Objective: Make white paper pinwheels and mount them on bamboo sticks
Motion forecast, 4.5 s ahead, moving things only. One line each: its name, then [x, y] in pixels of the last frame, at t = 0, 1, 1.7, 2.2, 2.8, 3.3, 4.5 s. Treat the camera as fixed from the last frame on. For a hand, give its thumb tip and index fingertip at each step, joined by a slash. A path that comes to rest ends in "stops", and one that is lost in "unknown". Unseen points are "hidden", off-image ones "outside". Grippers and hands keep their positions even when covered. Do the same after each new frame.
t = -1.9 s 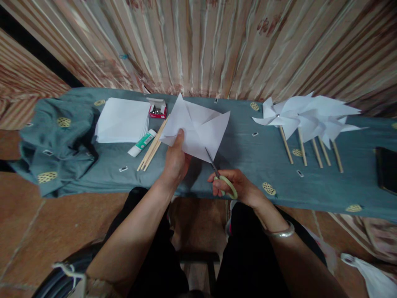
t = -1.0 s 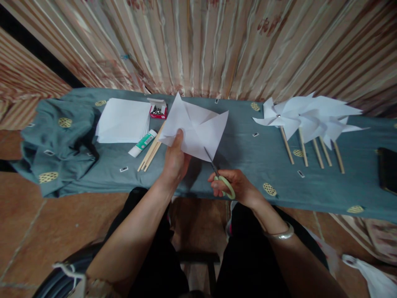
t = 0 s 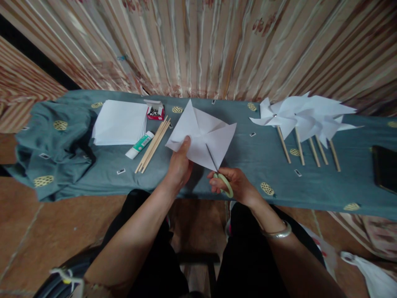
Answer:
white paper square with diagonal cuts: [202, 135] [205, 138] [194, 138] [204, 150] [208, 156] stops
green-handled scissors: [219, 175] [219, 173] [238, 177] [256, 157] [260, 156] stops
green and white glue stick: [142, 142] [142, 142] [142, 142] [142, 142] [142, 142] [142, 142] [192, 160]
white glue stick cap: [131, 153] [131, 153] [131, 153] [131, 153] [131, 153] [131, 153] [172, 163]
left hand: [190, 135]/[191, 132] [192, 138]/[194, 135] [182, 137]/[185, 131] [200, 153]/[200, 144] [221, 181]/[226, 187] [204, 165]/[209, 168] [178, 167]/[179, 158]
right hand: [206, 182]/[209, 183] [205, 180]/[210, 183] [228, 185]/[228, 176] [261, 164]/[265, 152] [261, 158]/[261, 151] [216, 160]/[212, 154] [193, 154]/[194, 151]

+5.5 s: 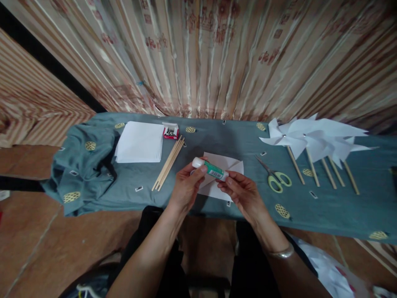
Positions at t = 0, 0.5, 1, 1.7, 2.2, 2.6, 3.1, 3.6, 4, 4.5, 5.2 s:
green and white glue stick: [214, 171] [218, 173] [229, 180] [247, 172] [239, 169] [235, 169] [234, 175] [233, 175] [233, 177] [230, 177] [238, 173]
white glue stick cap: [198, 163] [204, 165] [215, 176] [185, 172] [186, 163] stops
left hand: [210, 166]/[207, 160] [217, 170]/[214, 163] [225, 184]/[222, 168] [188, 177]/[193, 164] [224, 190]/[227, 178] [225, 195]/[228, 181] stops
right hand: [226, 179]/[224, 174] [230, 180]/[226, 177] [240, 178]/[232, 176] [247, 170]/[244, 170] [232, 170]/[235, 166] [229, 173]/[231, 166] [227, 179]/[227, 170] [227, 180]/[225, 169] [228, 182]/[225, 172] [225, 181]/[223, 172] [230, 175]/[232, 169]

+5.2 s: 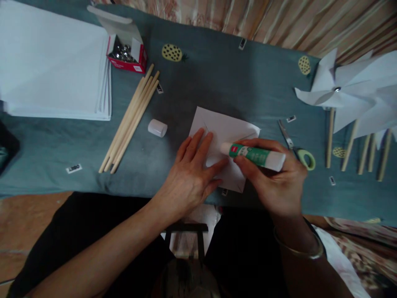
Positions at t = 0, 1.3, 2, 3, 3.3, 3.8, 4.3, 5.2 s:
green and white glue stick: [254, 156] [250, 163] [253, 169] [287, 161] [292, 162] [295, 156] [286, 152] [219, 150]
white glue stick cap: [158, 128] [158, 128] [158, 128] [158, 128] [158, 128] [158, 128] [158, 128] [179, 151]
left hand: [220, 181]/[227, 161] [233, 174]/[230, 160] [229, 178]/[230, 168] [219, 148]/[218, 151] [217, 146]/[215, 150] [220, 148]/[218, 154] [168, 111]/[171, 102] [192, 165]/[191, 145]
right hand: [237, 158]/[242, 147] [261, 174]/[256, 162] [264, 186]/[261, 169] [305, 165]/[294, 153] [313, 167]/[306, 154] [321, 159]/[316, 152] [310, 152]/[301, 147] [238, 155]/[227, 144]

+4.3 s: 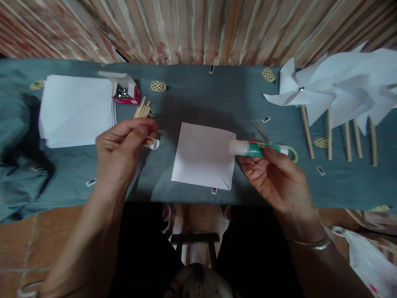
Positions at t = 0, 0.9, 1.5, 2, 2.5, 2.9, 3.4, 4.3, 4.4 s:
green and white glue stick: [259, 150] [207, 155] [203, 158] [176, 147] [145, 146] [111, 144] stops
white glue stick cap: [153, 143] [169, 160] [173, 167] [154, 160] [124, 159] [95, 158] stops
left hand: [154, 131]/[155, 125] [175, 169]/[175, 154] [177, 178]/[178, 163] [159, 169]/[157, 159] unknown
right hand: [263, 147]/[259, 144] [199, 156]/[198, 150] [194, 163]/[194, 161] [188, 175]/[190, 164] [218, 193]/[217, 172] [221, 188]/[215, 171] [227, 174]/[218, 162] [226, 163]/[220, 157] [228, 163]/[220, 158]

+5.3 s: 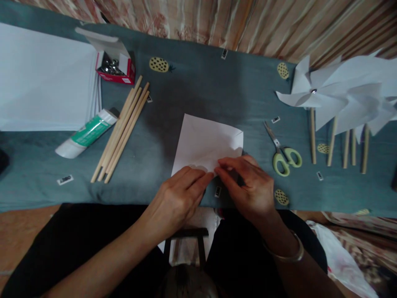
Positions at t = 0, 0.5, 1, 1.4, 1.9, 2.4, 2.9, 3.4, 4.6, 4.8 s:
white paper square with diagonal cuts: [208, 152] [209, 153] [209, 152] [208, 152] [203, 153] [202, 152] [200, 152] [202, 152] [205, 152] [206, 153]
left hand: [207, 188]/[216, 176] [207, 186]/[216, 177] [209, 192]/[217, 184] [211, 190]/[217, 183] [210, 189]/[217, 185] [209, 190]/[215, 186] [210, 190]/[216, 186] [208, 187]/[215, 185] [207, 192]/[219, 176] [205, 191]/[216, 180]
right hand: [220, 170]/[215, 166] [220, 171]/[210, 166] [232, 161]/[219, 156] [221, 154]/[223, 146] [216, 155]/[221, 140] [214, 152]/[220, 138] [208, 150]/[200, 128] [211, 148]/[212, 131] [221, 169]/[221, 164] [219, 166]/[219, 162]

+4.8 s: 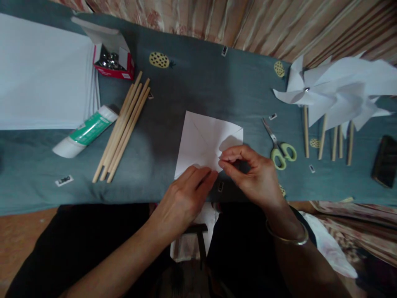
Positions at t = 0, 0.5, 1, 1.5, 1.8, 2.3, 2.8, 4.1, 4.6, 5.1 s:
white paper square with diagonal cuts: [209, 149] [211, 150] [212, 150] [211, 149] [211, 149] [211, 150] [211, 150] [191, 156] [188, 150] [187, 148]
left hand: [210, 186]/[220, 175] [212, 182]/[218, 171] [212, 180]/[218, 170] [212, 180]/[216, 170] [212, 179]/[215, 172] [210, 180]/[216, 173] [207, 179]/[214, 173] [198, 188]/[197, 181] [191, 184]/[197, 173] [191, 190]/[198, 175]
right hand: [222, 162]/[222, 158] [224, 160]/[221, 157] [222, 161]/[217, 163] [218, 163]/[213, 161] [216, 163]/[212, 163] [215, 164]/[208, 161] [239, 133]/[237, 112] [231, 173]/[217, 167] [214, 168]/[207, 159] [203, 164]/[199, 159]

